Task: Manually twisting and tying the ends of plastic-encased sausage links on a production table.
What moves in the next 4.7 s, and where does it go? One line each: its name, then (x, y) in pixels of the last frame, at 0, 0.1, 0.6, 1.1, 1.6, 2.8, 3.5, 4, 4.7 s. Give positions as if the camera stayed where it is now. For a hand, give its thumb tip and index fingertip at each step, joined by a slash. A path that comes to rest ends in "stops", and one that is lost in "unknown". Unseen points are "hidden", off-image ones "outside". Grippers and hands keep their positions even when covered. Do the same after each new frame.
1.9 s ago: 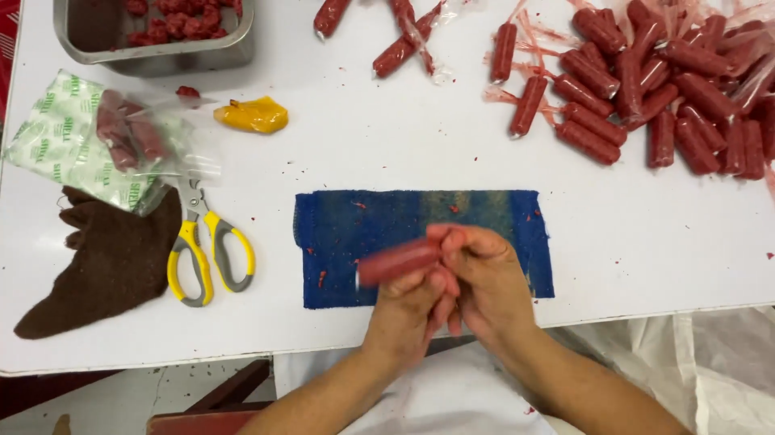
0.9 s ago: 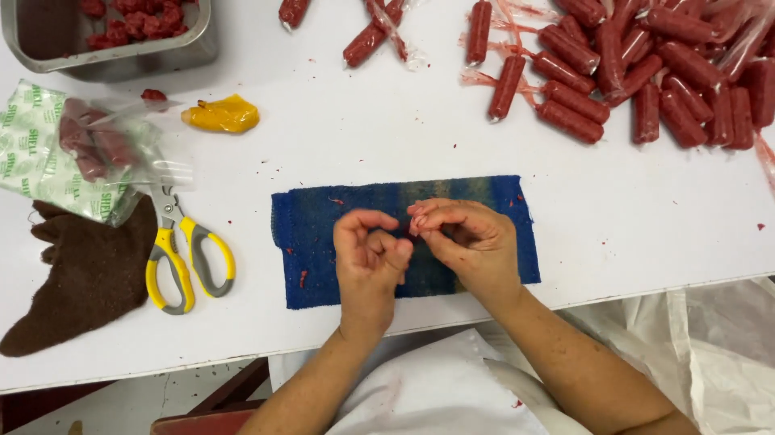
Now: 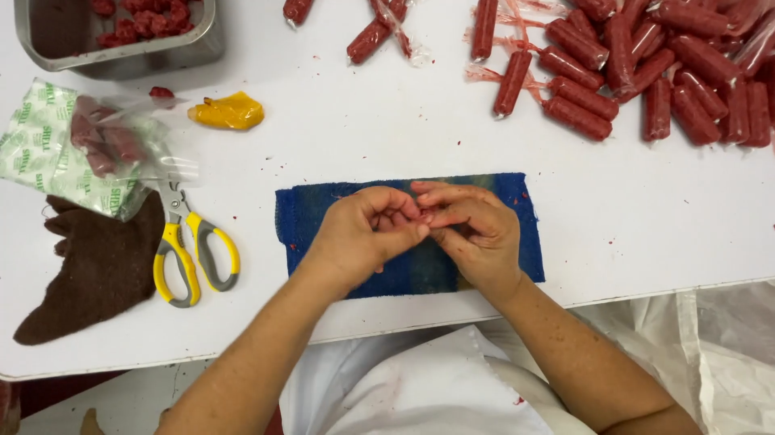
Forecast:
red sausage in plastic casing: (421, 219) (425, 215) (420, 227) (401, 226) (425, 216) (516, 13) stops
red sausage in plastic casing: (373, 37) (373, 37) (373, 37) (373, 37) (373, 37) (381, 207) (339, 255) (288, 280) hidden
left hand: (423, 233)/(418, 219) (419, 233)/(418, 219) (422, 237)/(415, 233) (400, 247)/(397, 247) (430, 216)/(441, 207) (393, 221)/(393, 183) (381, 255)/(341, 273) (331, 288)/(347, 286) unknown
right hand: (415, 220)/(423, 219) (418, 219)/(427, 222) (420, 233)/(421, 235) (404, 227)/(398, 224) (421, 217)/(405, 200) (424, 112)/(403, 89) (402, 230)/(389, 238) (340, 216)/(360, 210) outside

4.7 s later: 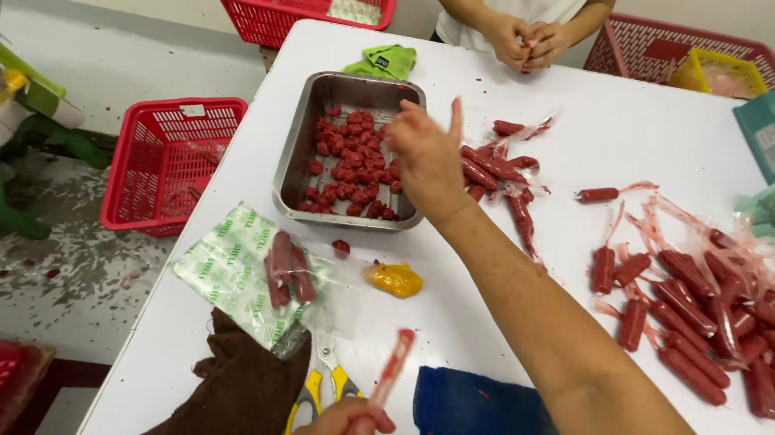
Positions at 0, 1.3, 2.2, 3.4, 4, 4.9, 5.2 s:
red sausage in plastic casing: hidden outside outside (539, 416) (590, 350) (650, 273) (650, 273)
red sausage in plastic casing: (521, 217) (521, 217) (521, 217) (521, 217) (541, 319) outside outside
right hand: (404, 161)/(374, 155) outside outside (568, 432)/outside (591, 358)/(606, 295) outside outside

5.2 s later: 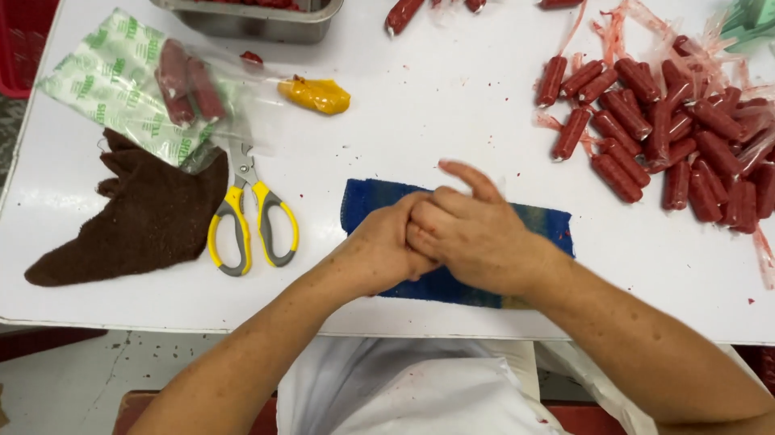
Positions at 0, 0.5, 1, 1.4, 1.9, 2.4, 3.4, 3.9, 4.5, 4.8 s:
red sausage in plastic casing: (412, 242) (344, 268) (312, 217) (339, 153) (414, 298) (457, 329) (464, 273) (477, 269) (590, 136) (590, 136)
red sausage in plastic casing: (403, 14) (403, 14) (403, 14) (403, 14) (403, 14) (403, 14) (403, 14) (403, 14) (406, 12) (433, 170)
left hand: (442, 275)/(435, 216) (396, 218)/(396, 177) (318, 200)/(338, 208) (338, 112)/(364, 137) (391, 290)/(417, 286) (463, 304)/(482, 304) (504, 290)/(477, 270) (492, 258)/(500, 259) (410, 33)/(397, 29) (433, 175)/(438, 166)
right hand: (421, 229)/(420, 227) (395, 205)/(376, 202) outside (355, 143)/(339, 158) (437, 274)/(435, 274) (508, 296)/(500, 299) (488, 272)/(479, 266) (474, 256)/(475, 253) (562, 169)/(566, 146) (504, 160)/(471, 132)

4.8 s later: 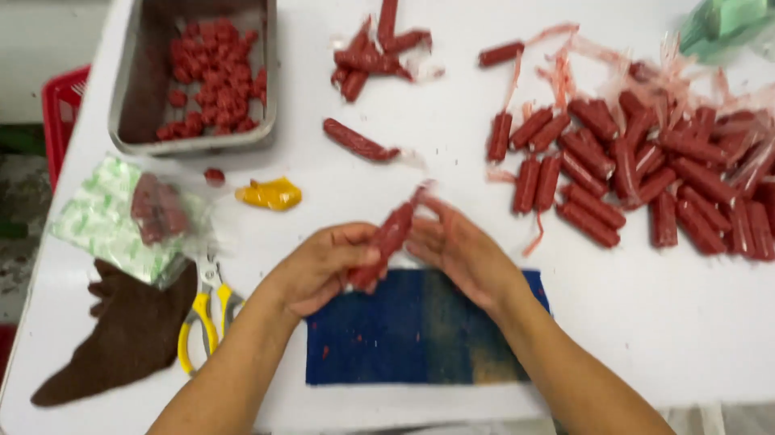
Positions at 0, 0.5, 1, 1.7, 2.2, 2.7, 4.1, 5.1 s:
red sausage in plastic casing: (383, 245) (411, 317) (390, 333) (385, 326) (333, 305) (212, 269) (405, 314) (435, 326)
left hand: (380, 252)/(390, 239) (422, 330)/(408, 329) (404, 348)/(373, 357) (381, 343)/(390, 332) (317, 308)/(328, 264) (211, 269)/(220, 259) (440, 348)/(444, 370) (447, 322)/(452, 318)
right hand: (445, 229)/(419, 201) (482, 301)/(469, 240) (425, 317)/(410, 323) (399, 288)/(403, 304) (313, 268)/(322, 269) (215, 191)/(158, 185) (435, 327)/(433, 326) (432, 325)/(439, 305)

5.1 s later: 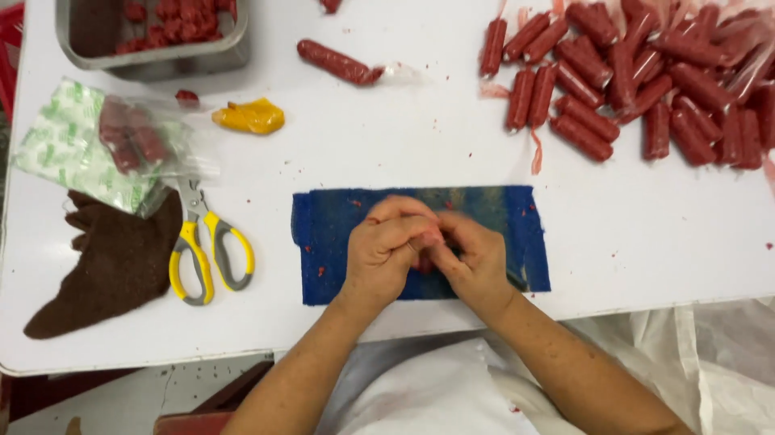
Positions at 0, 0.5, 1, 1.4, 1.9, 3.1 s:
red sausage in plastic casing: (425, 251) (575, 83) (560, 79) stops
red sausage in plastic casing: (338, 63) (343, 66) (369, 180) (366, 212) (316, 253) (177, 219)
left hand: (436, 236)/(442, 232) (349, 89)/(355, 35) (401, 155)/(406, 171) (362, 187)/(374, 212) (349, 220)/(366, 199) (206, 199)/(216, 195)
right hand: (422, 245)/(429, 226) (567, 103)/(574, 68) (414, 175)/(402, 144) (396, 191)/(395, 183) (343, 203)/(352, 201) (181, 11)/(152, 24)

